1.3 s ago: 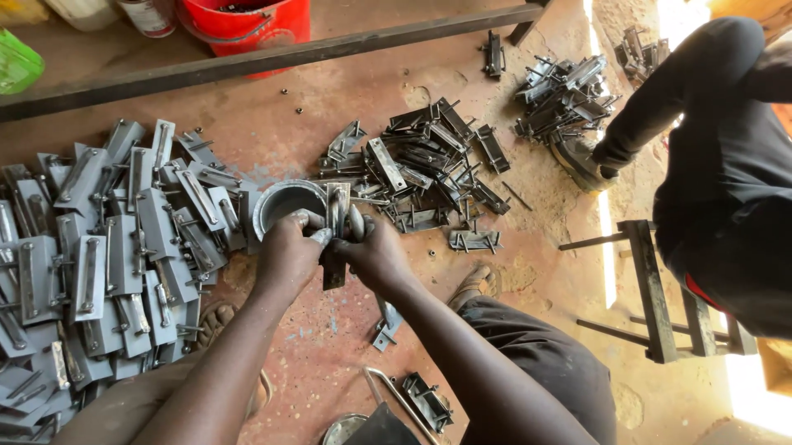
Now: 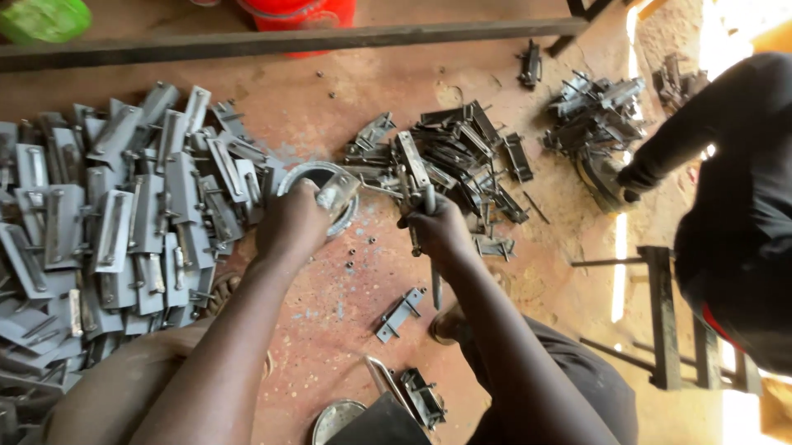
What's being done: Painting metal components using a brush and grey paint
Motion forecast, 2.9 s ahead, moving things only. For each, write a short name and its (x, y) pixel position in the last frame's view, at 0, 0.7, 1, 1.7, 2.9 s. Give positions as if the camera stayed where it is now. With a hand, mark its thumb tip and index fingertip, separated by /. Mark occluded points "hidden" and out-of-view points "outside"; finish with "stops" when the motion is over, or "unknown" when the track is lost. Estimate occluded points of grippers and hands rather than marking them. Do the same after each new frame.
unpainted metal angle bracket: (338, 194) (369, 231) (397, 186) (275, 106) (284, 81)
grey paintbrush: (433, 245) (426, 242) (445, 227) (381, 201) (362, 164)
left hand: (324, 199)/(323, 194) (365, 214)/(369, 217) (364, 188)/(363, 192) (239, 110)/(242, 106) (258, 101)/(265, 100)
right hand: (407, 219)/(409, 211) (397, 193)/(401, 200) (449, 166)/(448, 181) (378, 189)/(378, 202) (400, 159)/(385, 165)

